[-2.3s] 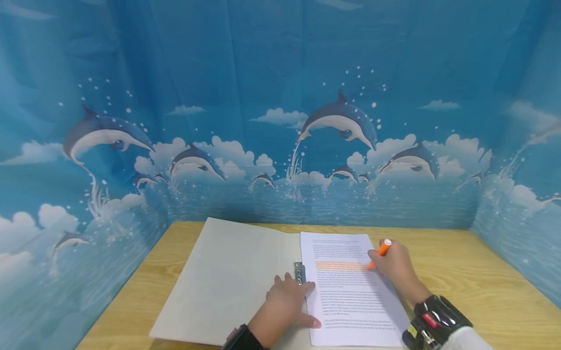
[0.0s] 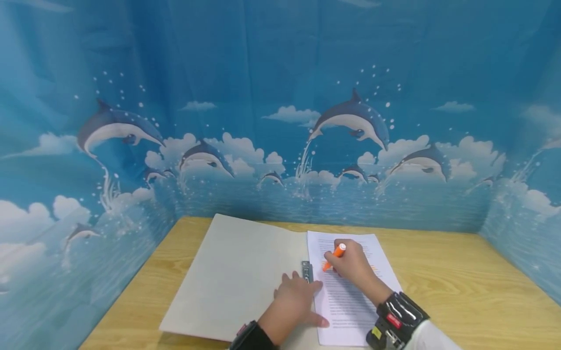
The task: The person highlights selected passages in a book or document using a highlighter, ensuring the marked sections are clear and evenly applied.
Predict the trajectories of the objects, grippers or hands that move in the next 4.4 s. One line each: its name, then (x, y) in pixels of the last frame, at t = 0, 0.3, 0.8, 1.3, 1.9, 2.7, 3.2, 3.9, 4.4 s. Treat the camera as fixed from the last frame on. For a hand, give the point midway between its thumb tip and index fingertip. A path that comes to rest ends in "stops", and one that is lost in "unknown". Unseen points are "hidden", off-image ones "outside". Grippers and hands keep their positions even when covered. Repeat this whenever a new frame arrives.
orange highlighter: (335, 257) (336, 255) (343, 256) (355, 256) (367, 257) (385, 257) (394, 258) (376, 249) (340, 257)
right hand: (330, 257) (331, 257) (339, 257) (352, 258) (363, 258) (380, 259) (390, 259) (372, 251) (336, 258)

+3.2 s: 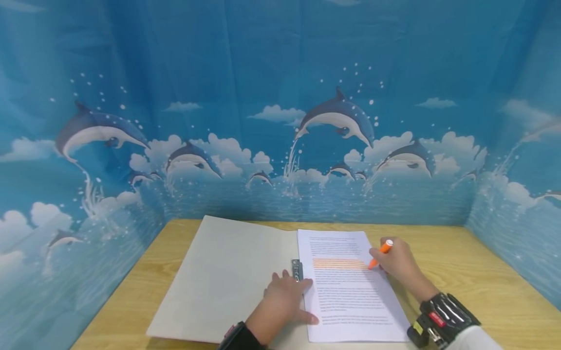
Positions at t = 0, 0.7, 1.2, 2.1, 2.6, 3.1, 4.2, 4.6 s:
orange highlighter: (381, 254) (363, 246) (328, 255) (324, 254) (328, 253) (336, 253) (356, 253) (364, 254)
right hand: (377, 255) (360, 247) (325, 255) (320, 256) (324, 254) (333, 254) (352, 254) (360, 255)

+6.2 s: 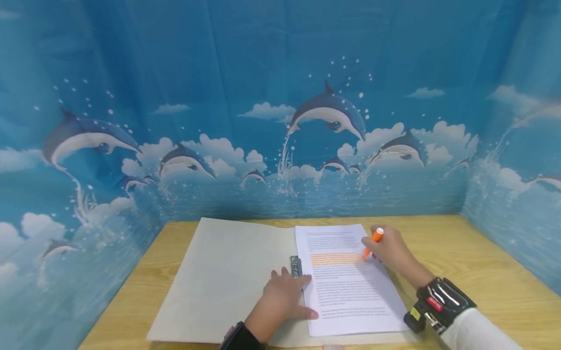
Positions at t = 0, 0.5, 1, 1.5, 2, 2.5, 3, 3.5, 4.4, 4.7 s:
orange highlighter: (373, 243) (331, 248) (321, 252) (322, 251) (329, 250) (340, 250) (348, 249) (359, 249) (376, 249) (380, 249)
right hand: (368, 243) (327, 249) (316, 253) (317, 252) (325, 251) (336, 249) (346, 249) (355, 249) (372, 250) (376, 249)

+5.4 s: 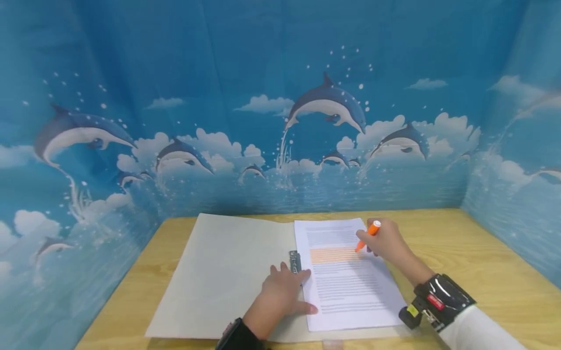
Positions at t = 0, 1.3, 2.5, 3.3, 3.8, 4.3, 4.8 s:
orange highlighter: (368, 236) (323, 248) (343, 247) (360, 246) (370, 246) (378, 246) (374, 240)
right hand: (362, 238) (318, 249) (338, 247) (356, 246) (366, 246) (373, 246) (368, 242)

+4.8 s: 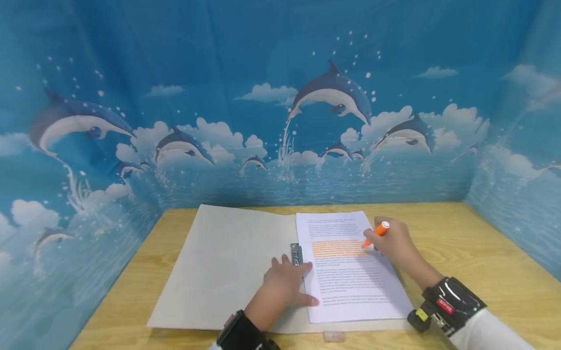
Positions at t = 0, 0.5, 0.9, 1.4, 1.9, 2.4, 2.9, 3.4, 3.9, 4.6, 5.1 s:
orange highlighter: (377, 234) (326, 241) (321, 244) (322, 244) (327, 243) (338, 242) (351, 241) (362, 241) (371, 242) (382, 242) (370, 230)
right hand: (371, 236) (321, 242) (316, 245) (316, 246) (323, 244) (334, 242) (346, 242) (356, 241) (367, 242) (377, 241) (363, 233)

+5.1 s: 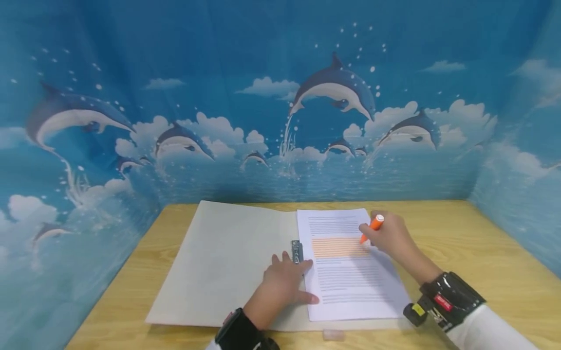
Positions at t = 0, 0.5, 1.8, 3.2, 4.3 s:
orange highlighter: (372, 228) (327, 239) (324, 243) (362, 241) (386, 240)
right hand: (365, 231) (317, 243) (317, 245) (356, 241) (380, 241)

